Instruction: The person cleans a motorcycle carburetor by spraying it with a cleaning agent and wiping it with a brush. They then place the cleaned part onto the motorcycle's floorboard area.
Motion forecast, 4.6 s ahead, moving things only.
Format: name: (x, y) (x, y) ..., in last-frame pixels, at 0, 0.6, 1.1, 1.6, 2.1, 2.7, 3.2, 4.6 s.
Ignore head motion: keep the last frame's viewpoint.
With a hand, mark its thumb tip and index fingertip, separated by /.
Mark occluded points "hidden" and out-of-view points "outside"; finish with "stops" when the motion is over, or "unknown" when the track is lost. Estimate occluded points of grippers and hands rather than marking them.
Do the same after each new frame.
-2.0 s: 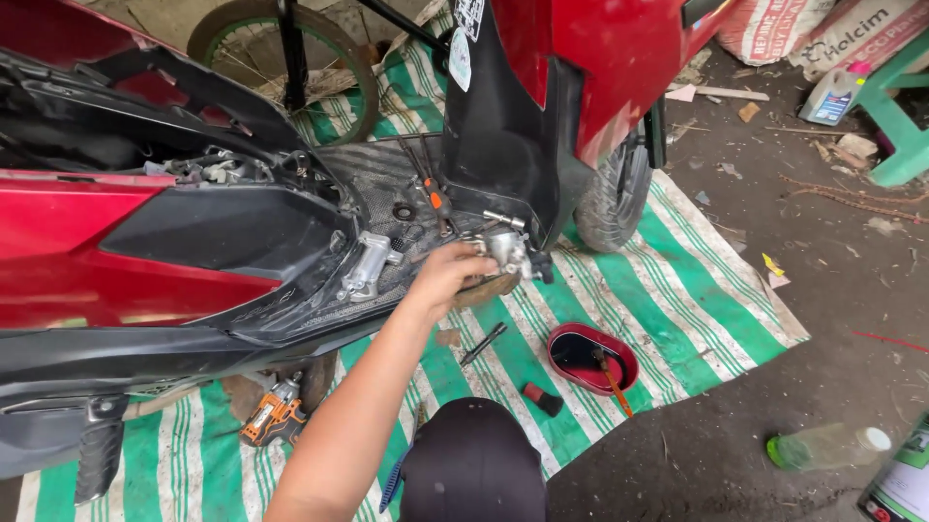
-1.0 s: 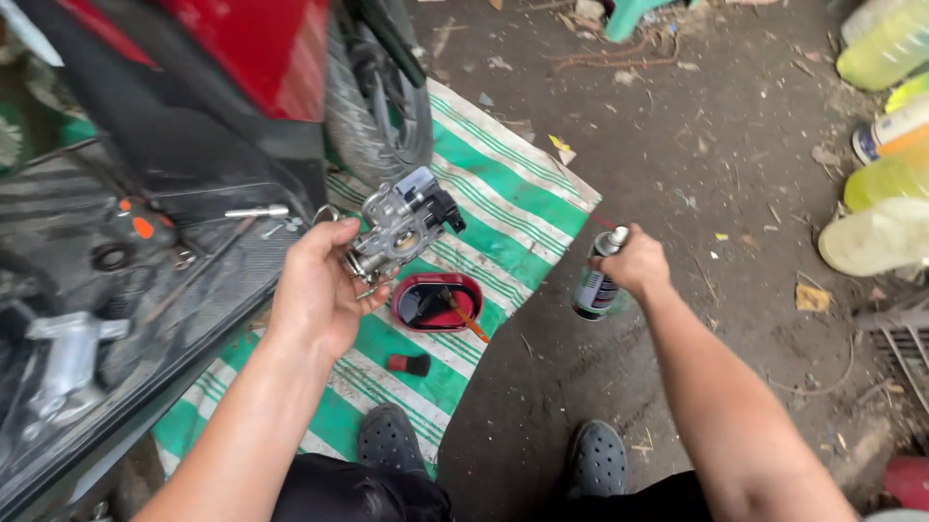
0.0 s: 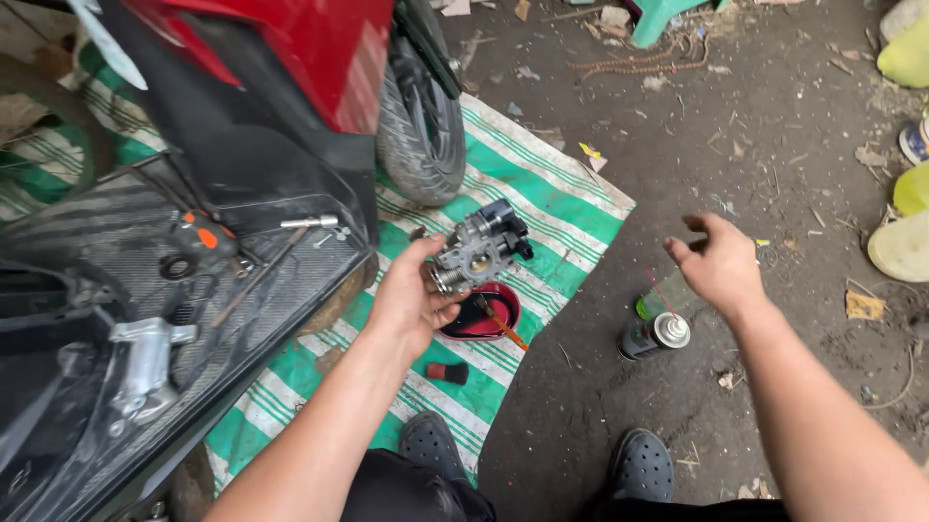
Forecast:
silver and black carburetor: (479, 249) (533, 276) (578, 270) (576, 262) (591, 262) (627, 282) (630, 300) (596, 306)
left hand: (435, 237)/(452, 254) (498, 251)/(494, 278) (542, 251)/(535, 272) (515, 251)/(531, 274) (538, 281)/(515, 265) (589, 347)/(563, 272) (597, 349)/(558, 289) (553, 357)/(536, 286)
right hand: (671, 247)/(687, 227) (596, 275)/(578, 217) (626, 305)/(606, 231) (623, 243)/(606, 221) (644, 239)/(622, 213) (694, 292)/(668, 223) (699, 303)/(667, 232) (658, 260)/(625, 270)

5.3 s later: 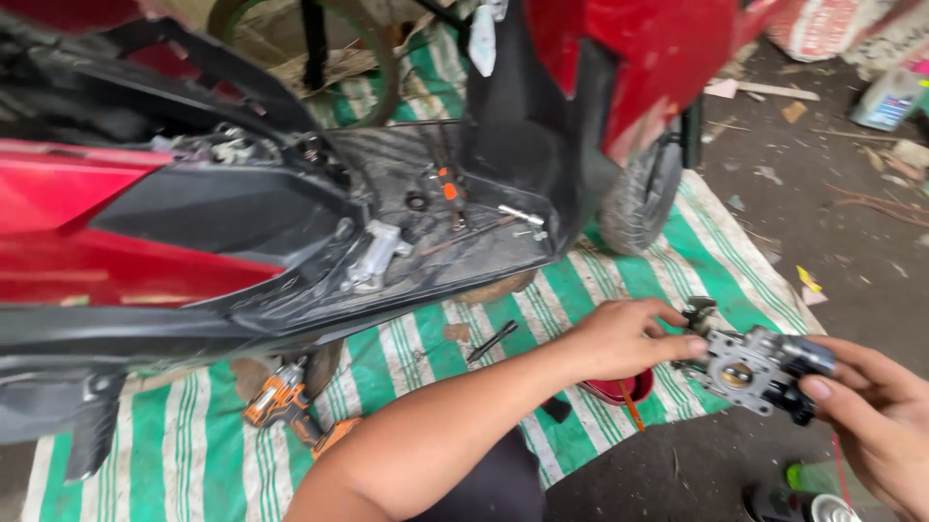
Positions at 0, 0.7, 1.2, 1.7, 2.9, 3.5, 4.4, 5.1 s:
silver and black carburetor: (750, 368) (608, 272) (503, 231) (470, 198) (396, 143) (413, 148) stops
left hand: (697, 348)/(674, 326) (572, 281)/(562, 264) (486, 255)/(472, 242) (454, 218)/(436, 219) (383, 163)/(375, 166) (413, 169)/(414, 154) (411, 164)/(413, 158) (616, 274)/(619, 256)
right hand: (816, 387)/(807, 341) (775, 344)/(756, 329) (700, 373)/(705, 351) (701, 382)/(705, 365) (746, 432)/(726, 418) (749, 434)/(728, 422) (715, 441)/(721, 415) (784, 435)/(772, 396)

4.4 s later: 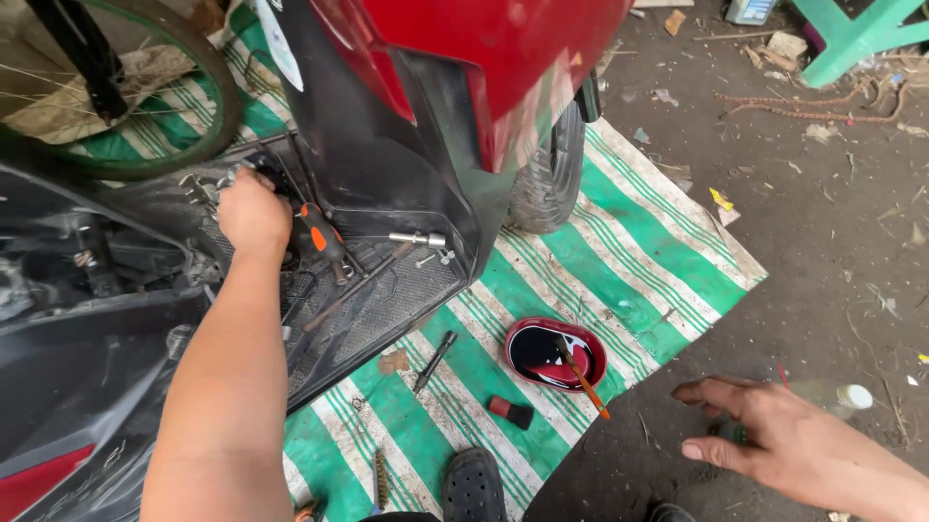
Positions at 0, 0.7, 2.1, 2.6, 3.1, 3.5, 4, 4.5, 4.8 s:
small screw with spring: hidden hidden outside outside (779, 485) outside outside (534, 367) (517, 357)
orange-handled paintbrush: (584, 381) (584, 381) (584, 381) (584, 381) (584, 381) (584, 381) (584, 381) (584, 381) (567, 369)
left hand: (268, 202)/(267, 194) (543, 331)/(540, 304) outside/(779, 492) outside/(771, 476) (747, 499)/(785, 477) outside outside (521, 370)/(527, 366) (509, 364)/(512, 359)
right hand: (690, 446)/(687, 406) (771, 461)/(747, 414) outside (816, 518)/(785, 499) (826, 521)/(793, 461) outside outside (636, 405)/(626, 356) (593, 429)/(572, 380)

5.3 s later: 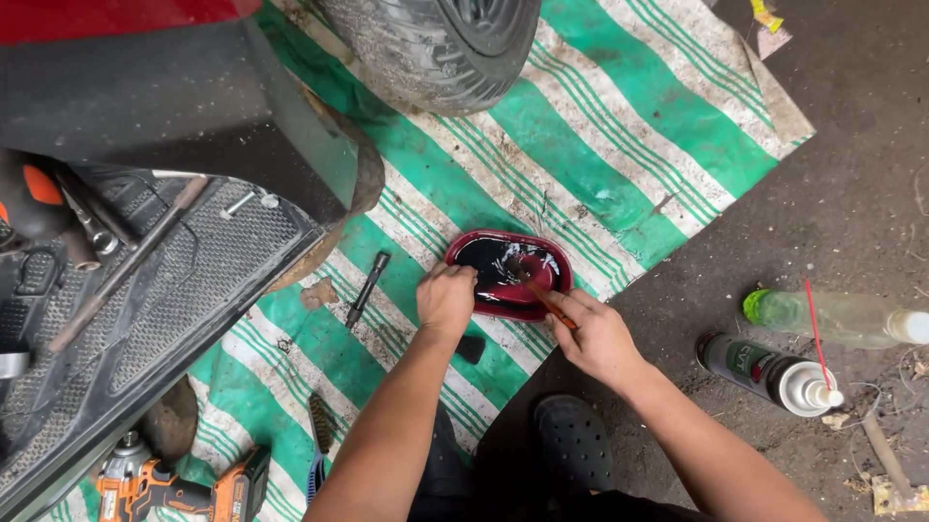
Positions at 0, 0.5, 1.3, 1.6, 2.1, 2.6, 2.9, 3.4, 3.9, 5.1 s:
orange-handled paintbrush: (549, 302) (539, 300) (535, 287) (531, 286) (530, 287) (532, 282) (528, 287) (533, 286) stops
right hand: (549, 318)/(543, 298) (543, 310)/(535, 294) (547, 310)/(534, 296) (549, 308)/(534, 291) (550, 306)/(536, 288) stops

